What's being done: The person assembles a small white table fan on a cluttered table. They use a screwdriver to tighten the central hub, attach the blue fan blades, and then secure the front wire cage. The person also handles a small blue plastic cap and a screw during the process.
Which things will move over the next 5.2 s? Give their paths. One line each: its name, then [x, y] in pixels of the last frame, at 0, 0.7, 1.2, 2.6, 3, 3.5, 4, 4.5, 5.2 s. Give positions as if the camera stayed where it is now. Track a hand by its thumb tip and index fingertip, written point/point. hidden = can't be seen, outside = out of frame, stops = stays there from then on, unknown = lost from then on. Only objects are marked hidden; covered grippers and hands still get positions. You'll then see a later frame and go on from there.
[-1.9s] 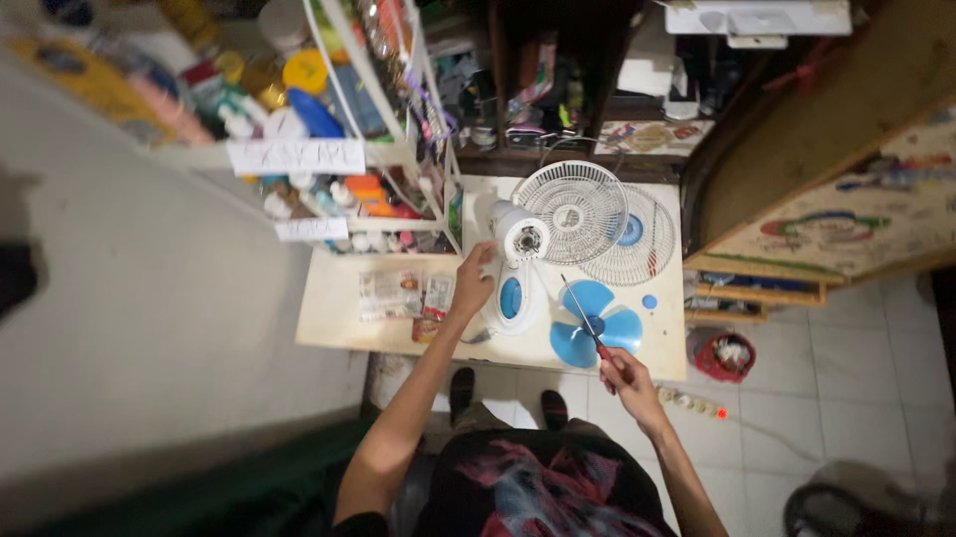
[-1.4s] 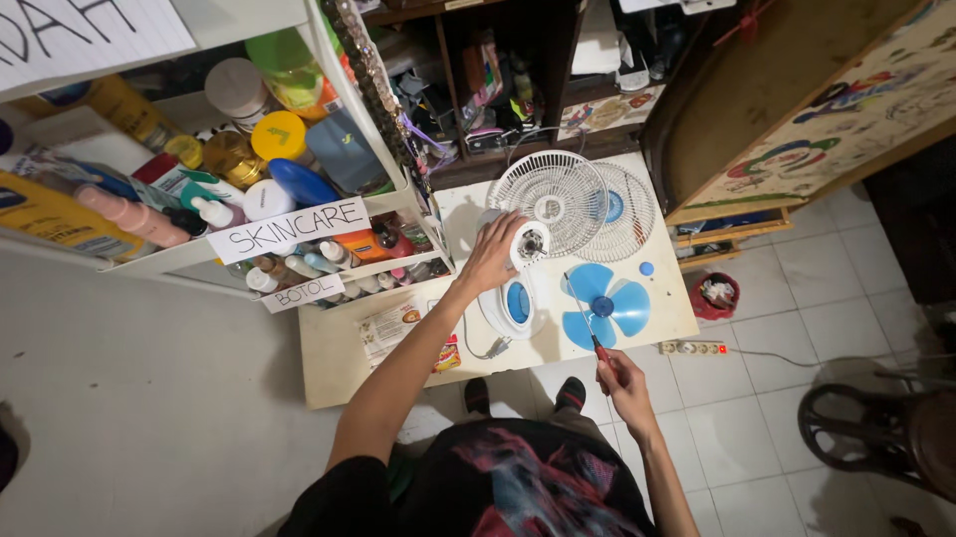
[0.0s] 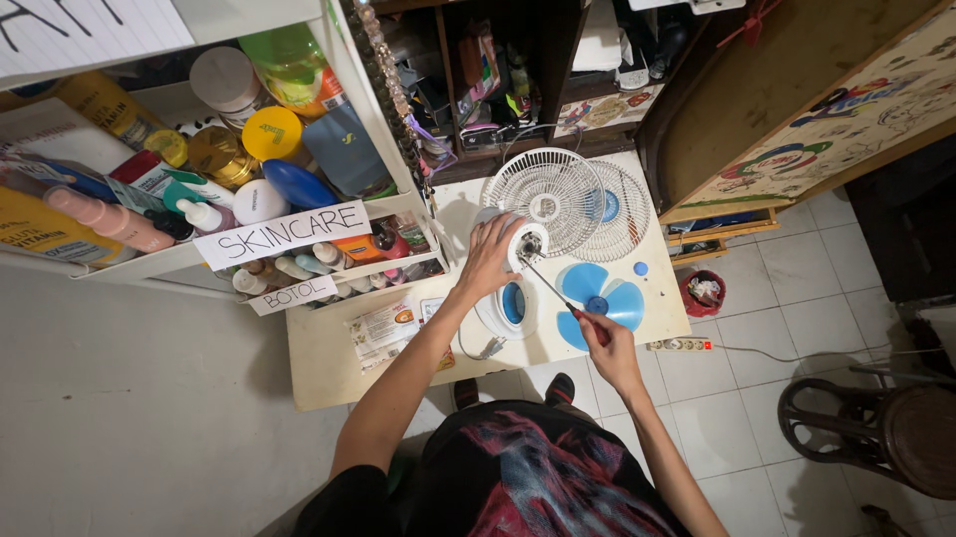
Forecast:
red-handled screwdriver: [566, 303] [562, 296] [563, 295] [564, 278] stops
right hand: [582, 321]/[579, 313] [579, 313]/[574, 307] [579, 311]/[573, 308] [575, 292]/[581, 272] [576, 298]/[576, 283] [582, 297]/[588, 279] stops

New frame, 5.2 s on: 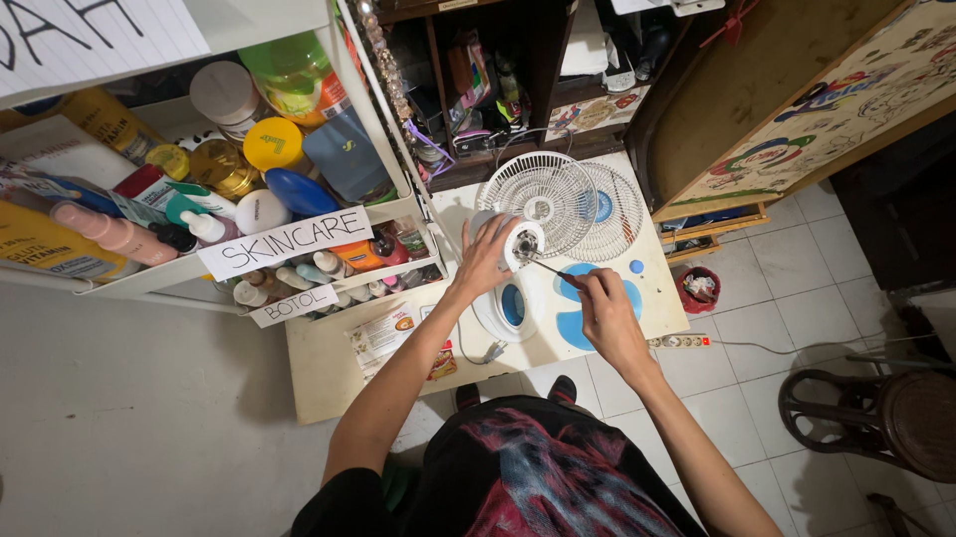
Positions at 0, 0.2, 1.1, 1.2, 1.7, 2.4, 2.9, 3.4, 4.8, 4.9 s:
red-handled screwdriver: [565, 276] [565, 275] [567, 275] [568, 274] [565, 273] [599, 273] [582, 373] [469, 312] [480, 311] [480, 311]
left hand: [511, 275]/[516, 218] [512, 273]/[514, 217] [513, 275]/[516, 217] [514, 275]/[516, 216] [513, 275]/[514, 216] [515, 287]/[492, 218] [453, 348]/[445, 334] [424, 375]/[417, 362] [538, 335]/[540, 319] [542, 329]/[548, 313]
right hand: [583, 294]/[579, 279] [579, 294]/[579, 281] [585, 289]/[586, 279] [585, 293]/[582, 281] [593, 301]/[581, 282] [631, 296]/[634, 285] [587, 384]/[584, 380] [472, 334]/[480, 325] [733, 264]/[695, 263] [752, 261]/[708, 259]

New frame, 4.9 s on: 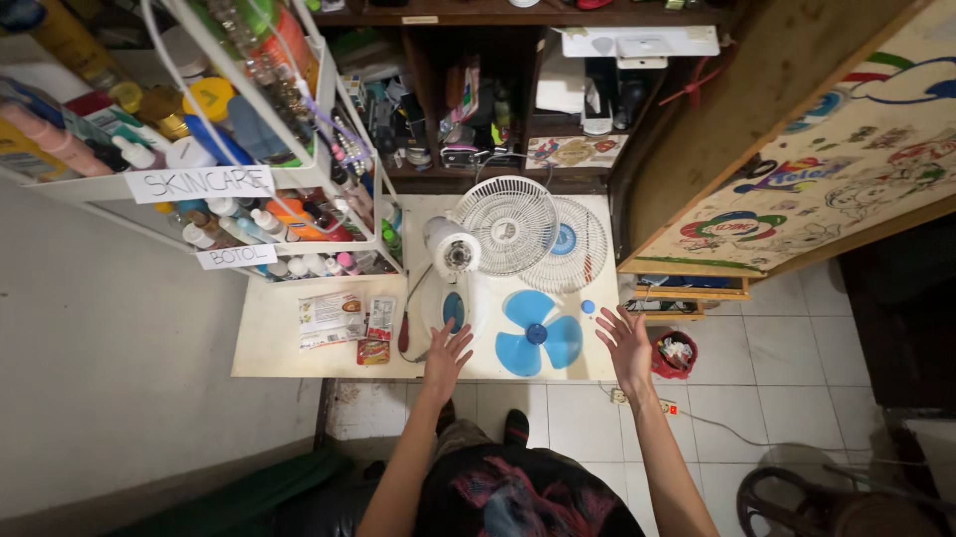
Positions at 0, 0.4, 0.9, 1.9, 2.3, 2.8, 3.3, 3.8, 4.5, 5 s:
left hand: [433, 328]/[453, 318] [450, 321]/[475, 315] [482, 302]/[506, 304] [445, 307]/[471, 305] [397, 319]/[422, 308] [379, 322]/[405, 309] [381, 323]/[404, 311] [433, 351]/[435, 354] [545, 351]/[548, 354] [541, 372]/[544, 375]
right hand: [645, 315]/[616, 306] [670, 329]/[640, 318] [694, 366]/[666, 349] [651, 347]/[626, 331] [596, 301]/[573, 294] [570, 294]/[551, 288] [542, 300]/[535, 294] [568, 360]/[566, 360] [610, 351]/[614, 342] [607, 342]/[613, 341]

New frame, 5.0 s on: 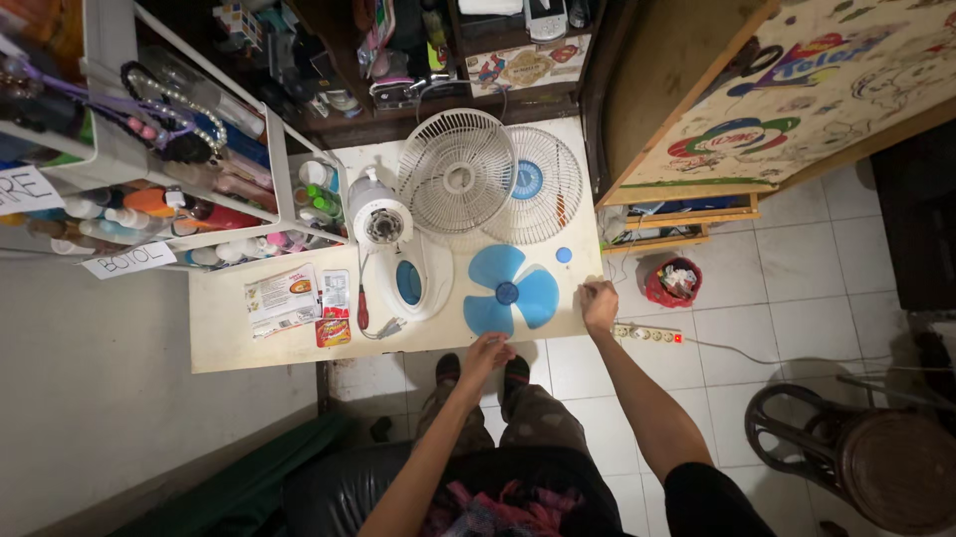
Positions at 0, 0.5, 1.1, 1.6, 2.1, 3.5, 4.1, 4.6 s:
small metal screw: hidden [583, 275] [545, 287] [455, 306] [428, 306] hidden hidden [470, 287]
left hand: [501, 335]/[507, 337] [496, 333]/[504, 331] [532, 290]/[543, 285] [448, 304]/[459, 300] [421, 304]/[435, 306] [485, 318]/[494, 314] [494, 305]/[493, 289] [451, 301]/[454, 280]
right hand: [581, 286]/[587, 285] [582, 275]/[587, 276] [546, 300]/[554, 282] [455, 317]/[454, 303] [430, 318]/[431, 306] [562, 265]/[568, 263] [542, 276]/[535, 283] [490, 284]/[478, 282]

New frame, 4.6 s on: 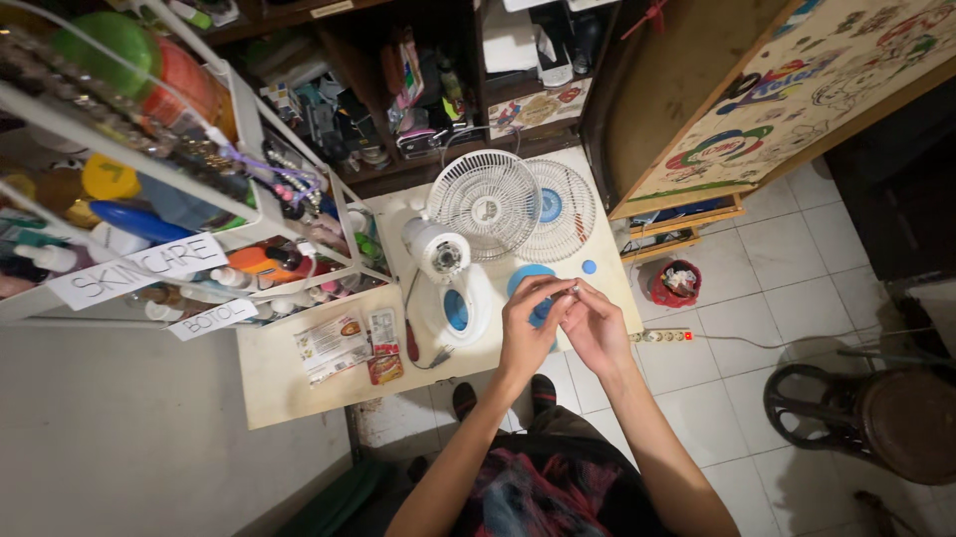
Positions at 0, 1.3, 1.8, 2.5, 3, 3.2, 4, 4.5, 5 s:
red-handled screwdriver: [406, 321] [390, 326] [399, 318] [517, 337] [514, 301] [516, 272] [474, 234] [467, 232] [470, 224]
small metal screw: [574, 288] hidden hidden hidden [479, 333] hidden hidden hidden hidden
left hand: [567, 299]/[568, 281] [289, 417]/[287, 410] [282, 402]/[288, 395] [430, 349]/[438, 352] [470, 330]/[481, 341] [451, 328]/[465, 336] [411, 240]/[387, 255] [419, 238]/[391, 253] [420, 236]/[390, 250]
right hand: [582, 286]/[572, 285] [397, 357]/[392, 336] [401, 345]/[407, 334] [465, 361]/[464, 353] [484, 338]/[485, 336] [486, 297]/[488, 295] [456, 258]/[457, 257] stops

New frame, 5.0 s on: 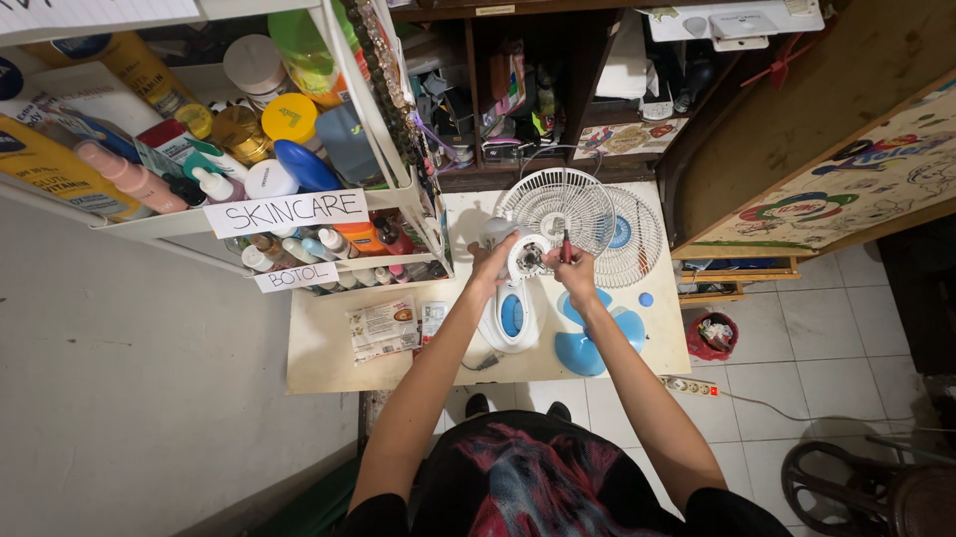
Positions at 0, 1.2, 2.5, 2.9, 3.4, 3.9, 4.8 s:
red-handled screwdriver: [565, 231] [590, 254] [593, 301] [593, 301] [592, 300] [585, 292] [582, 263]
left hand: [516, 234]/[475, 243] [508, 235]/[466, 246] [569, 281]/[575, 275] [571, 283]/[575, 276] [570, 283]/[574, 277] [564, 278]/[569, 274] [516, 285]/[525, 220]
right hand: [543, 258]/[549, 258] [594, 266]/[598, 263] [605, 320]/[607, 305] [605, 321]/[608, 306] [603, 320]/[605, 305] [595, 315]/[593, 299] [604, 283]/[598, 269]

